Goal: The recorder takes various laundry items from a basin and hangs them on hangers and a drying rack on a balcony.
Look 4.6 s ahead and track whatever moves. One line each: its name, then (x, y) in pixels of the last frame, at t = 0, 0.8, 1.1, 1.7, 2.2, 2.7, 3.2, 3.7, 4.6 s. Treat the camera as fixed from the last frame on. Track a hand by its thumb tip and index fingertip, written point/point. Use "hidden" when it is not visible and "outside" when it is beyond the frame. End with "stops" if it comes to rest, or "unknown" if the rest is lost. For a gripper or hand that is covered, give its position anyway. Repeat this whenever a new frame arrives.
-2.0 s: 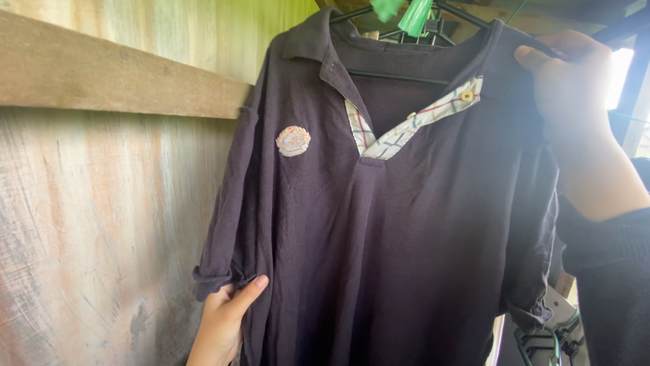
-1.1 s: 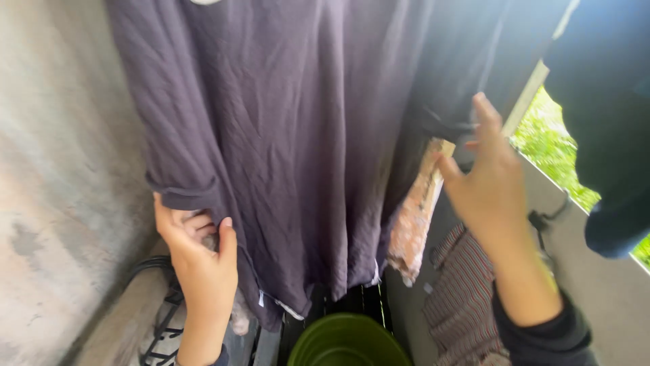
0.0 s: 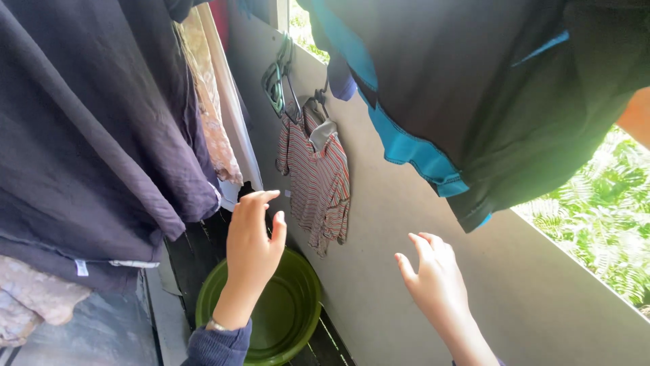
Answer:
striped polo shirt on hanger: (317, 183) (317, 183) (317, 183) (315, 175) (331, 198) (343, 243) (316, 253) (248, 283) (139, 155)
left hand: (280, 214)/(273, 193) (277, 188)/(271, 169) (279, 165)/(274, 144) (293, 149)/(288, 129) (297, 159)/(291, 135) (292, 183)/(298, 174) (232, 222)/(230, 216) (103, 284)/(99, 272) outside
right hand: (398, 257)/(413, 235) (352, 193)/(367, 175) (332, 161)/(351, 151) (343, 146)/(343, 143) (361, 175)/(360, 172) (398, 240)/(396, 235) (383, 234)/(380, 228) (320, 196)/(317, 184) outside

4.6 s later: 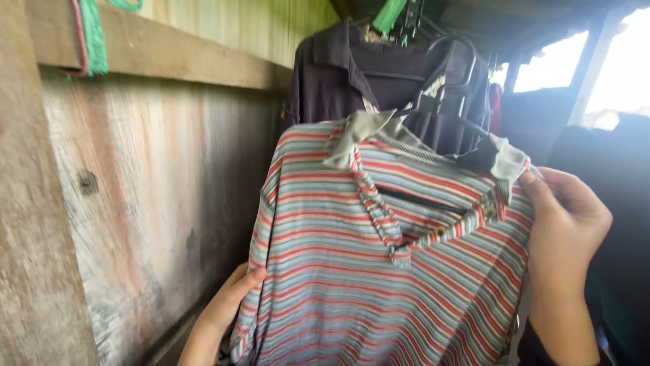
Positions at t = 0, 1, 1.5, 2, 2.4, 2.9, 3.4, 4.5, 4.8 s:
striped polo shirt on hanger: (391, 264) (379, 172) (372, 191) (360, 211) (349, 232) (336, 258) stops
left hand: (261, 267)/(279, 260) (232, 187)/(240, 171) (234, 210)/(223, 198) (226, 221)/(218, 221) (232, 233)/(221, 232) (264, 290)/(255, 283) outside outside outside
right hand: (528, 176)/(531, 171) (489, 20)/(499, 22) unknown

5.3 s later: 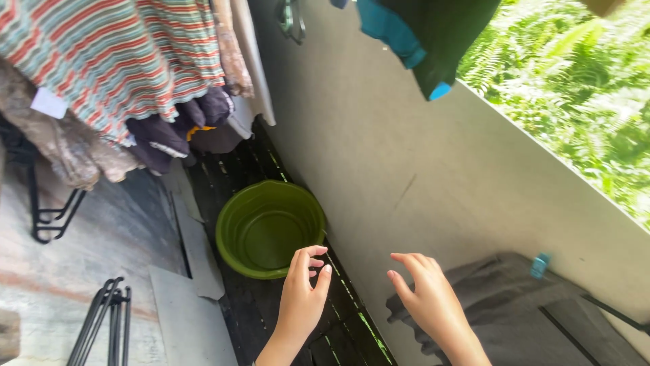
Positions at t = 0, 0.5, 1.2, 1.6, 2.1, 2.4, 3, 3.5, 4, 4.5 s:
light grey drawstring pants on hanger: hidden outside outside outside outside outside outside (349, 343) (276, 236) (215, 102)
left hand: (329, 268)/(326, 252) (432, 288)/(434, 278) outside outside outside outside outside/(455, 353) (178, 295)/(193, 281) outside outside
right hand: (390, 273)/(394, 256) (507, 350)/(514, 327) outside outside outside outside outside (460, 244)/(465, 224) (313, 46)/(297, 7) outside

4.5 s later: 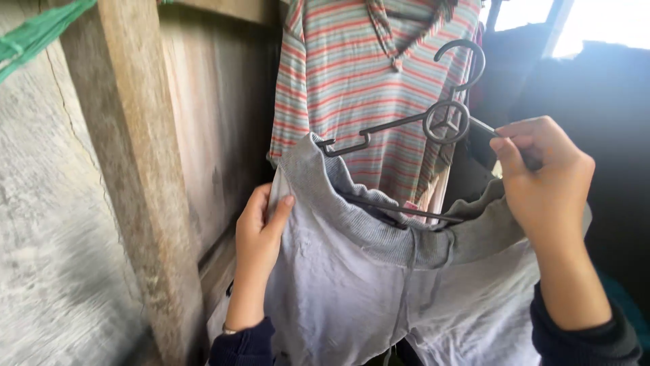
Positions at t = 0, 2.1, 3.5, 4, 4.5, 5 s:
light grey drawstring pants on hanger: (406, 285) (360, 117) (437, 196) stops
left hand: (288, 195)/(285, 189) (242, 219)/(229, 205) outside outside outside outside

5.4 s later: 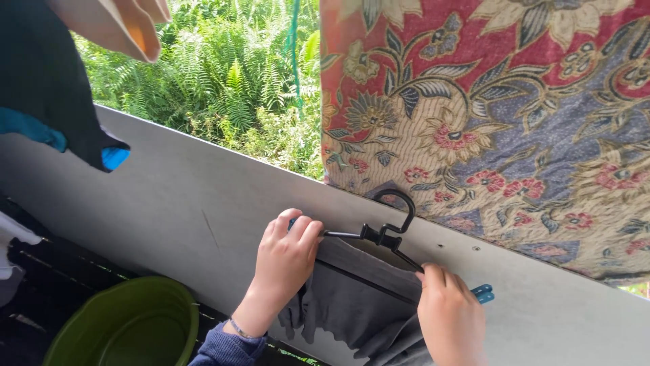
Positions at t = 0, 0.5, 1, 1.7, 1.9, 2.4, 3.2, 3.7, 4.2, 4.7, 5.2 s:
dark grey cardigan on hanger with blue pegs: (355, 310) (294, 312) (160, 358) outside outside outside hidden hidden outside hidden outside
left hand: (317, 239)/(318, 227) (225, 277)/(219, 268) outside/(6, 353) outside outside unknown
right hand: (421, 275)/(428, 275) (345, 260)/(345, 255) (205, 268)/(203, 262) outside outside unknown

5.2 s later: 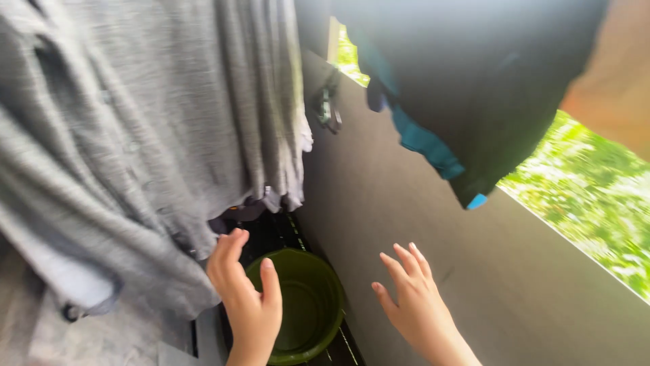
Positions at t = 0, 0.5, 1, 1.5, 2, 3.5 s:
left hand: (267, 261)/(244, 235) (457, 344)/(467, 325) outside outside unknown
right hand: (376, 285)/(382, 252) outside outside outside unknown

